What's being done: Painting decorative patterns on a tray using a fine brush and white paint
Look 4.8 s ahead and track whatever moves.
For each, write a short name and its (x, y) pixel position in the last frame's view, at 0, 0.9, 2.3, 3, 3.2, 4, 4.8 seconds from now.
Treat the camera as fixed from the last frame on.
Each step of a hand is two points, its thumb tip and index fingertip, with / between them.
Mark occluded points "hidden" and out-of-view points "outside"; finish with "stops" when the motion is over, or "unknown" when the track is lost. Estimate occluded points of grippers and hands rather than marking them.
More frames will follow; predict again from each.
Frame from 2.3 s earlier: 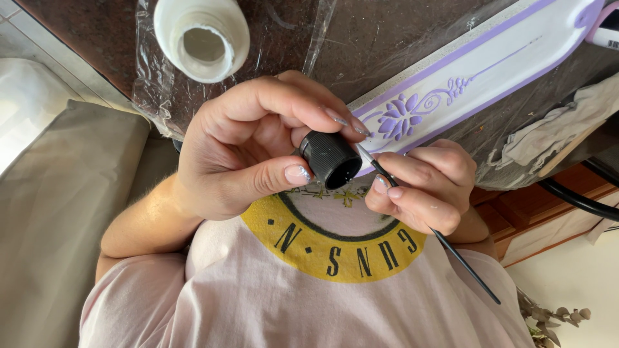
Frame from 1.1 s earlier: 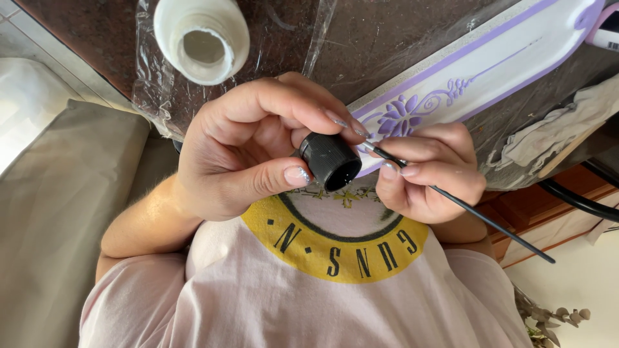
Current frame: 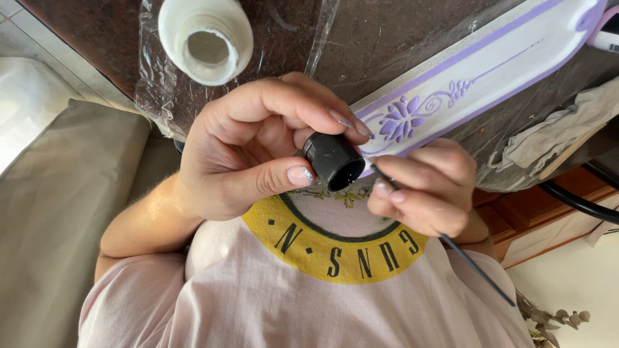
black bottle cap: (334, 160) (338, 163) (357, 177) (392, 213) (393, 215) (337, 147) (334, 158)
fine black paintbrush: (440, 233) (450, 232) (572, 267) (487, 334) (483, 328) (484, 219) (447, 213)
left hand: (308, 173)/(333, 126) (310, 174)/(338, 128) (336, 197)/(355, 147) (371, 228)/(397, 186) (373, 230)/(397, 186) (319, 170)/(333, 117) (314, 178)/(328, 124)
right hand: (380, 185)/(405, 194) (380, 195)/(393, 196) (521, 238)/(527, 225) (448, 292)/(452, 291) (440, 288)/(446, 284) (440, 193)/(466, 199) (410, 182)/(433, 191)

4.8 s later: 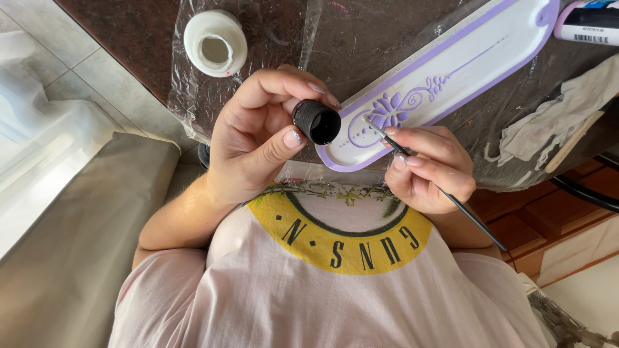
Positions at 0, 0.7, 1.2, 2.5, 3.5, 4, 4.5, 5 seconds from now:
fine black paintbrush: (435, 185) (432, 185) (429, 188) (428, 189) (426, 190) (426, 193) stops
right hand: (400, 160)/(420, 164) (397, 159)/(415, 164) (393, 164)/(409, 167) (394, 163)/(410, 166) (392, 166)/(408, 169) stops

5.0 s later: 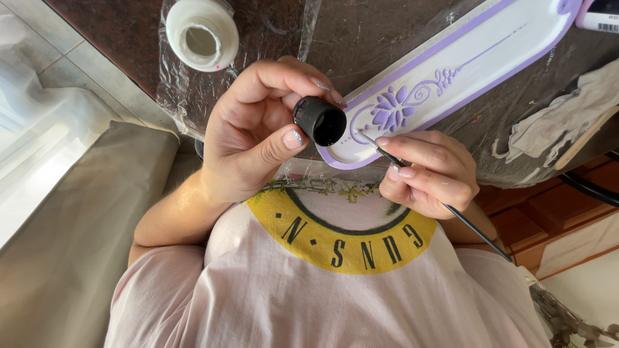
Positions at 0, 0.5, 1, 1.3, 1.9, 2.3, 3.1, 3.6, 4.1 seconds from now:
fine black paintbrush: (433, 196) (439, 191) (439, 193) (448, 191) (451, 188) (450, 183) (446, 185) (447, 185) (446, 191)
right hand: (396, 168)/(412, 171) (398, 164)/(417, 167) (397, 165)/(416, 168) (408, 160)/(428, 168) (412, 157)/(434, 165) (409, 156)/(435, 162) (405, 155)/(425, 160) (406, 155)/(428, 161) (404, 160)/(427, 166)

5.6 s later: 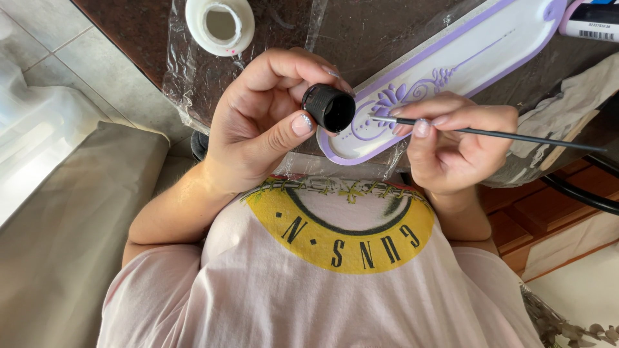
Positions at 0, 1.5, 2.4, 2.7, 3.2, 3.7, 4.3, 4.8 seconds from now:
fine black paintbrush: (488, 133) (473, 145) (468, 148) (467, 149) (468, 149) (485, 151) stops
right hand: (422, 121)/(451, 121) (409, 133)/(432, 130) (406, 135)/(430, 133) (404, 136)/(429, 133) (406, 135)/(432, 134) (427, 127)/(453, 131) (424, 127)/(449, 131) (428, 128)/(455, 134)

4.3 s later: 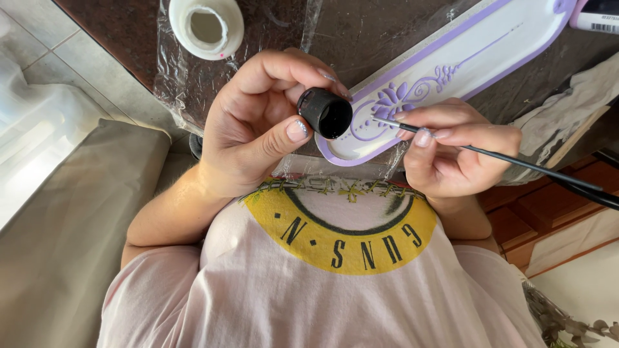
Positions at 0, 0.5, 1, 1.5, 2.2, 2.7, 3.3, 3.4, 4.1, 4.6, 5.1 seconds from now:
black bottle cap: (325, 112) (327, 113) (328, 112) (325, 115) (305, 115) (303, 91) (356, 124) (360, 126) (362, 125) (336, 102) (328, 110)
fine black paintbrush: (485, 152) (487, 154) (486, 148) (493, 155) outside (577, 190) (601, 229) (528, 252) (470, 230) (521, 193) (430, 196)
left hand: (304, 126)/(320, 82) (304, 126)/(322, 83) (307, 127)/(321, 82) (304, 128)/(319, 83) (292, 132)/(303, 88) (297, 107)/(297, 68) (342, 137)/(353, 101) (343, 138)/(356, 102) (342, 135)/(362, 95) (315, 117)/(330, 69) (305, 123)/(323, 75)
right hand: (424, 128)/(450, 132) (428, 130)/(456, 136) (427, 122)/(452, 128) (437, 131)/(463, 134) outside (564, 165)/(571, 180) outside (492, 249)/(493, 234) (426, 193)/(424, 191) (480, 182)/(493, 171) (405, 171)/(409, 166)

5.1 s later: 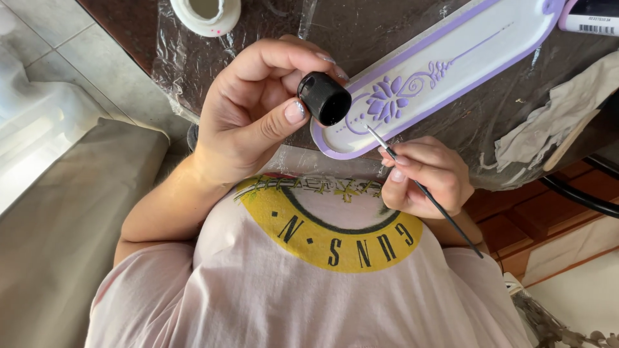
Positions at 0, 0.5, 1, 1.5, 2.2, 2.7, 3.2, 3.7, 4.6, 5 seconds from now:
fine black paintbrush: (425, 191) (417, 189) (414, 190) (414, 189) (412, 190) (417, 189) (417, 182) (417, 183) (412, 185) (419, 179)
right hand: (401, 166)/(404, 161) (393, 166)/(397, 158) (386, 167)/(393, 161) (388, 165)/(394, 160) (386, 165)/(389, 160) (391, 163)/(398, 159) (395, 158)/(400, 153) (391, 159)/(397, 154) (388, 156)/(390, 156) (396, 153)/(402, 150)

